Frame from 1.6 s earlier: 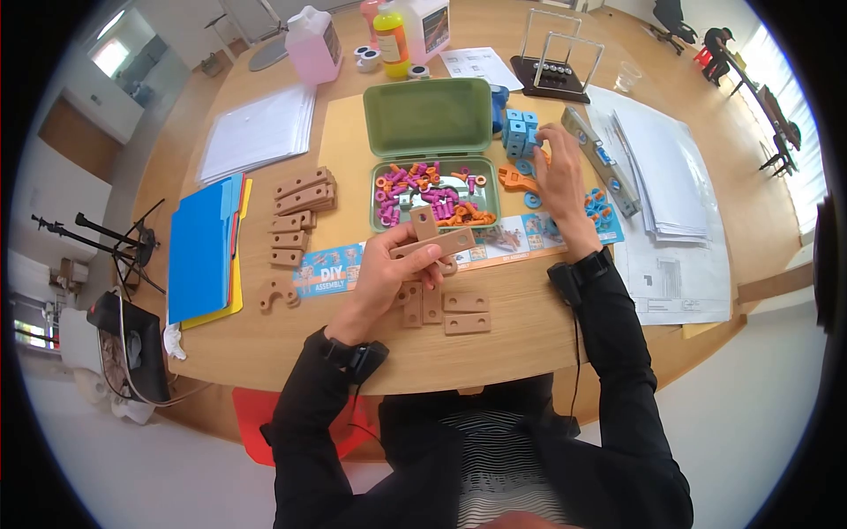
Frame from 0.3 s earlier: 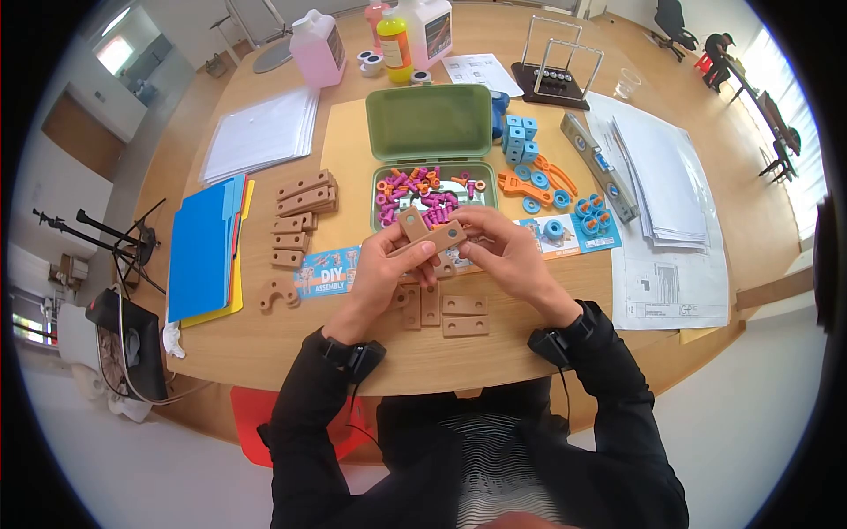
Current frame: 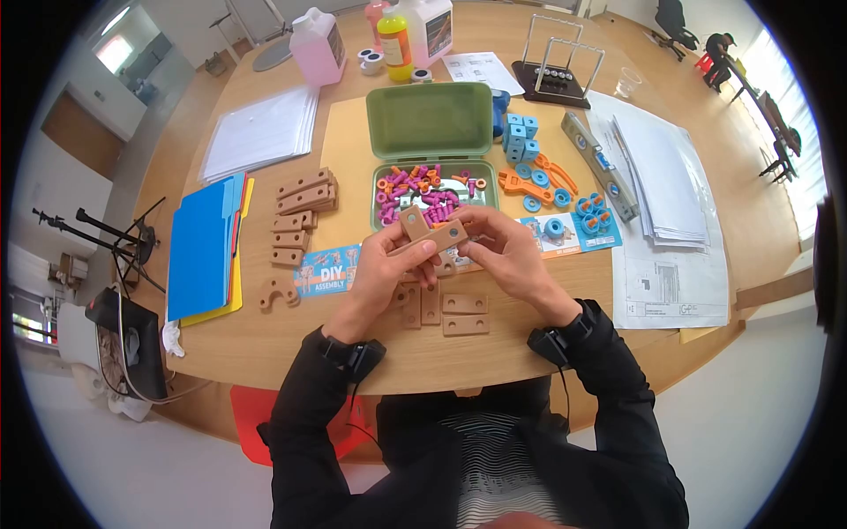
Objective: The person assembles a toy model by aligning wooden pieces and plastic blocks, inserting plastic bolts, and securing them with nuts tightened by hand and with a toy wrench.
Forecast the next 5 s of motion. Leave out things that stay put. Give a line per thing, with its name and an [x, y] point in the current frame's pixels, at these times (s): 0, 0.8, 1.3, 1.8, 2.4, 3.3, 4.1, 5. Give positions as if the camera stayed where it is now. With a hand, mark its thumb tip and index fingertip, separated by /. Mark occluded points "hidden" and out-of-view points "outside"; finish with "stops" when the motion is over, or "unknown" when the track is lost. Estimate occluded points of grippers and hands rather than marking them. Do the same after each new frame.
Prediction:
crossed wooden strips joined by an orange bolt: [426, 243] [426, 245] [425, 238] [422, 240] [419, 237] [417, 237] [406, 232] [390, 221]
left hand: [430, 242]/[434, 240] [428, 246]/[432, 244] [414, 242]/[435, 221] [423, 239]/[427, 222] [420, 238]/[429, 222] [436, 248]/[438, 226] [427, 241]/[426, 219] [409, 227]/[408, 208]
right hand: [463, 248]/[455, 216] [459, 254]/[451, 222] [466, 248]/[457, 218] [464, 255]/[454, 224] [455, 256]/[454, 223] [456, 254]/[454, 222] [463, 245]/[458, 216] [484, 225]/[478, 208]

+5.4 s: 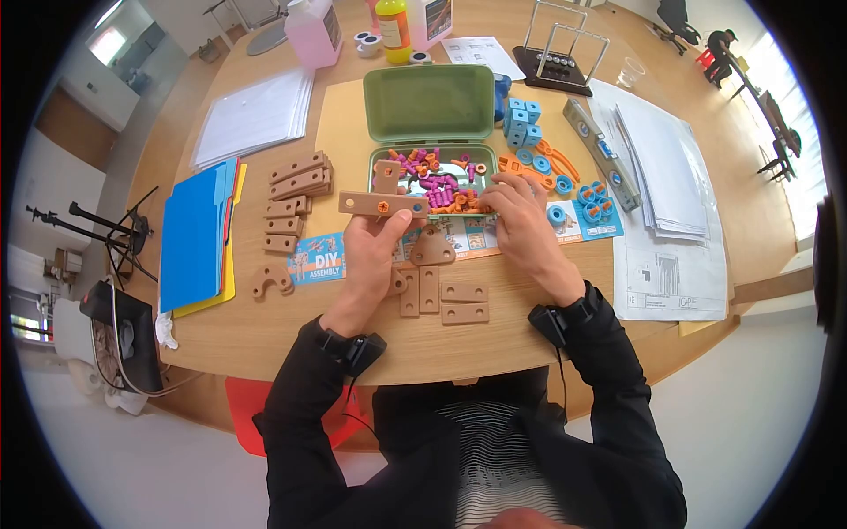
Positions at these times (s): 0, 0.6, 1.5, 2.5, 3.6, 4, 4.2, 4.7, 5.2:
crossed wooden strips joined by an orange bolt: [384, 205] [376, 203] [358, 201] [358, 201] [375, 204] [388, 206] [392, 206] [395, 208] [401, 213]
left hand: [403, 211]/[401, 191] [395, 209]/[394, 192] [379, 205]/[374, 186] [380, 205]/[375, 188] [396, 209]/[392, 190] [410, 215]/[403, 191] [415, 217]/[408, 194] [419, 221]/[409, 193] [423, 226]/[415, 200]
right hand: [506, 215]/[487, 199] [475, 214]/[471, 187] [442, 226]/[435, 193] [437, 221]/[440, 201] [455, 200]/[451, 187] [446, 228]/[431, 210] [448, 231]/[431, 210] [447, 226]/[435, 208] [449, 223]/[437, 206]

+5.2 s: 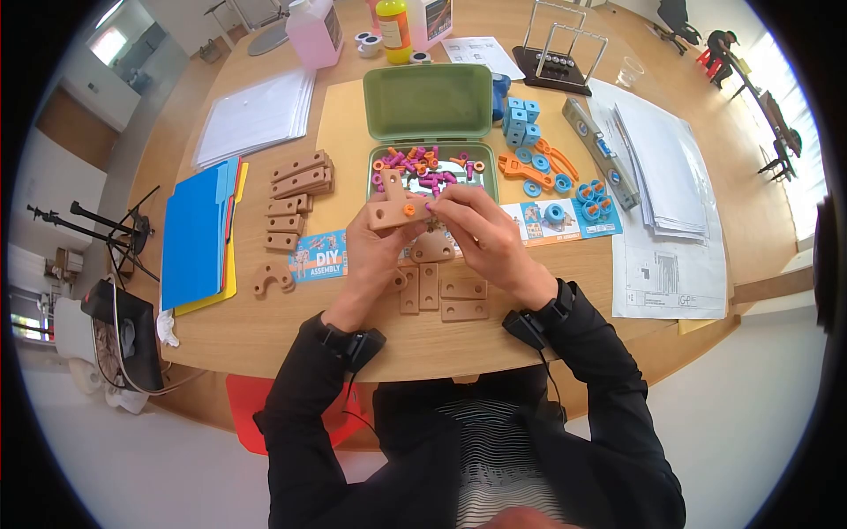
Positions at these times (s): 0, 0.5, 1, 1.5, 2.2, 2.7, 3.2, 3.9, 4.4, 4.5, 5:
crossed wooden strips joined by an orange bolt: [401, 210] [420, 222] [419, 221] [419, 185] [411, 193] [414, 191] [419, 194] [405, 189] stops
purple plastic bolt: [430, 204] [433, 207] [435, 210] [437, 214] [432, 219] [436, 220] [433, 221] [436, 211] [439, 215] stops
left hand: [422, 223]/[414, 198] [425, 228]/[420, 199] [429, 232]/[424, 201] [429, 229]/[422, 203] [432, 235]/[428, 207] [432, 236]/[427, 205] [434, 238]/[430, 210] [426, 229]/[427, 202] [422, 230]/[427, 201] [420, 228]/[426, 200] [426, 232]/[429, 203]
right hand: [449, 220]/[436, 203] [446, 218]/[438, 202] [444, 213]/[434, 204] [443, 217]/[434, 203] [438, 222]/[436, 217] [443, 219]/[440, 215] [439, 224]/[440, 215] [432, 236]/[434, 206] stops

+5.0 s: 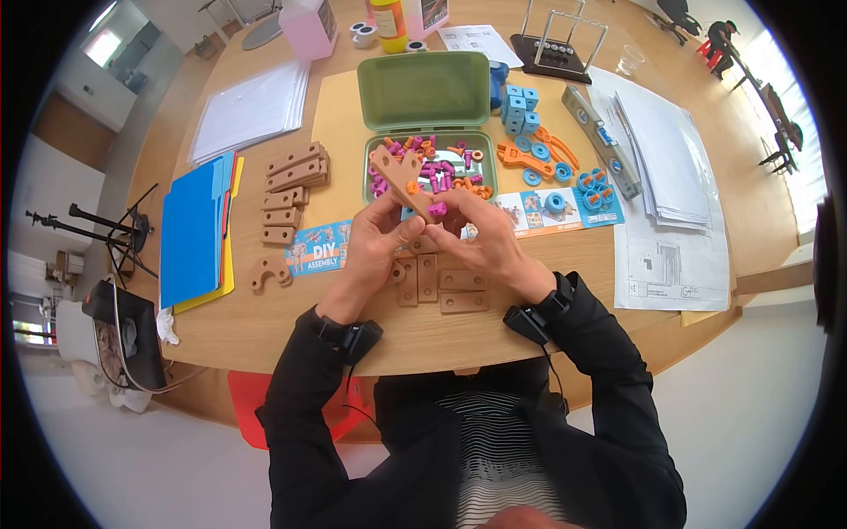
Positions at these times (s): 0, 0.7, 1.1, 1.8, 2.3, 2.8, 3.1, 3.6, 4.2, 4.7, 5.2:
crossed wooden strips joined by an orange bolt: [405, 183] [408, 185] [388, 190] [377, 189] [386, 193] [397, 187] [399, 183] [395, 182] [384, 182] [376, 181] [384, 183]
purple plastic bolt: [438, 209] [439, 210] [422, 199] [410, 187] [421, 196] [428, 204] [429, 205] [425, 203] [420, 201] [412, 199] [417, 206]
orange toy wrench: [523, 159] [523, 159] [513, 150] [497, 137] [447, 189] [454, 186] [455, 196] [446, 208] [448, 192] [443, 195] [445, 201]
left hand: [423, 223]/[426, 193] [424, 219]/[427, 193] [409, 201]/[413, 184] [399, 196]/[407, 179] [419, 209]/[412, 180] [425, 221]/[419, 189] [423, 219]/[422, 188] [420, 215]/[421, 187] [409, 212]/[414, 187] [398, 207]/[405, 185] [397, 211]/[414, 193]
right hand: [430, 232]/[433, 199] [432, 231]/[435, 197] [480, 169]/[487, 151] [513, 155]/[505, 129] [471, 197]/[450, 171] [467, 203]/[458, 178] [440, 221]/[447, 189] [433, 232]/[440, 199] [444, 216]/[448, 188] [449, 214]/[449, 189] [459, 211]/[450, 188]

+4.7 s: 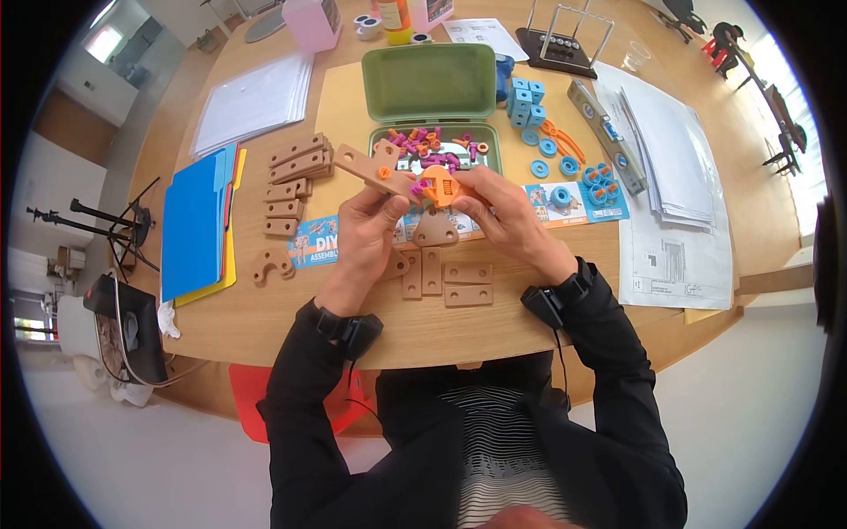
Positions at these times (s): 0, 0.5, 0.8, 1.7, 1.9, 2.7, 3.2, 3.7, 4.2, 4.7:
crossed wooden strips joined by an orange bolt: [381, 172] [389, 174] [388, 174] [405, 187] [400, 181] [396, 178] [396, 172] [389, 169] [410, 177] [438, 210]
purple plastic bolt: [417, 190] [422, 198] [422, 197] [432, 218] [429, 211] [427, 204] [426, 199] [423, 189] [429, 208] [409, 236]
orange toy wrench: [449, 186] [452, 193] [457, 196] [461, 218] [458, 210] [449, 209] [456, 202] [515, 145] [516, 162] [516, 162]
left hand: [403, 198]/[411, 177] [402, 203]/[419, 185] [403, 202]/[419, 185] [413, 222]/[429, 200] [410, 215]/[425, 193] [408, 209]/[422, 188] [406, 202]/[424, 187] [404, 194]/[419, 179] [404, 199]/[435, 203] [406, 214]/[435, 234]
right hand: [455, 206]/[455, 181] [465, 203]/[456, 180] [464, 208]/[454, 188] [468, 217]/[457, 220] [467, 212]/[460, 222] [458, 211]/[458, 231] [468, 198]/[462, 220] [516, 154]/[525, 166] [515, 150]/[522, 141] [474, 181]/[462, 191]

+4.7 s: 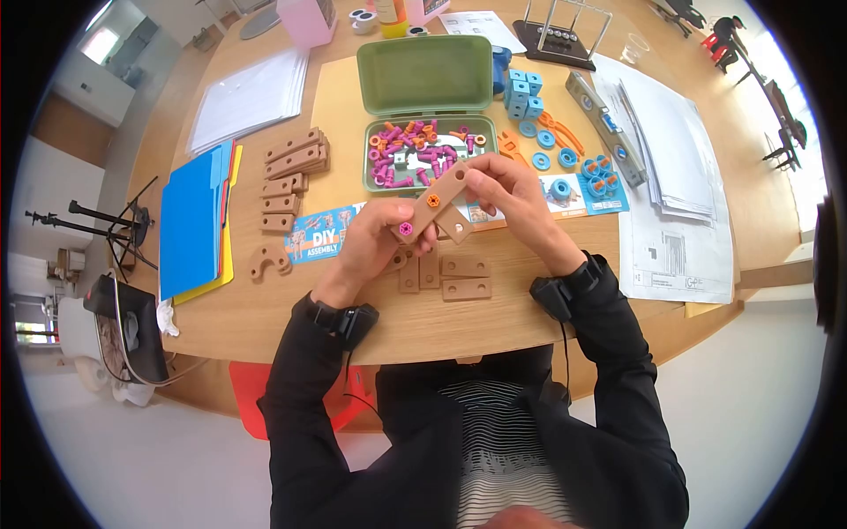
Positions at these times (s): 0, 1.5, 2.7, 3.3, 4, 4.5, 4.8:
crossed wooden strips joined by an orange bolt: [434, 202] [418, 232] stops
purple plastic bolt: [405, 229] [393, 263] stops
left hand: [402, 207]/[431, 227] [427, 216]/[436, 223] stops
right hand: [470, 173]/[459, 183] [434, 184]/[434, 157] [466, 175]/[453, 168] [474, 175]/[458, 169] [535, 134]/[529, 117] [534, 133]/[526, 114] [511, 125]/[509, 90]

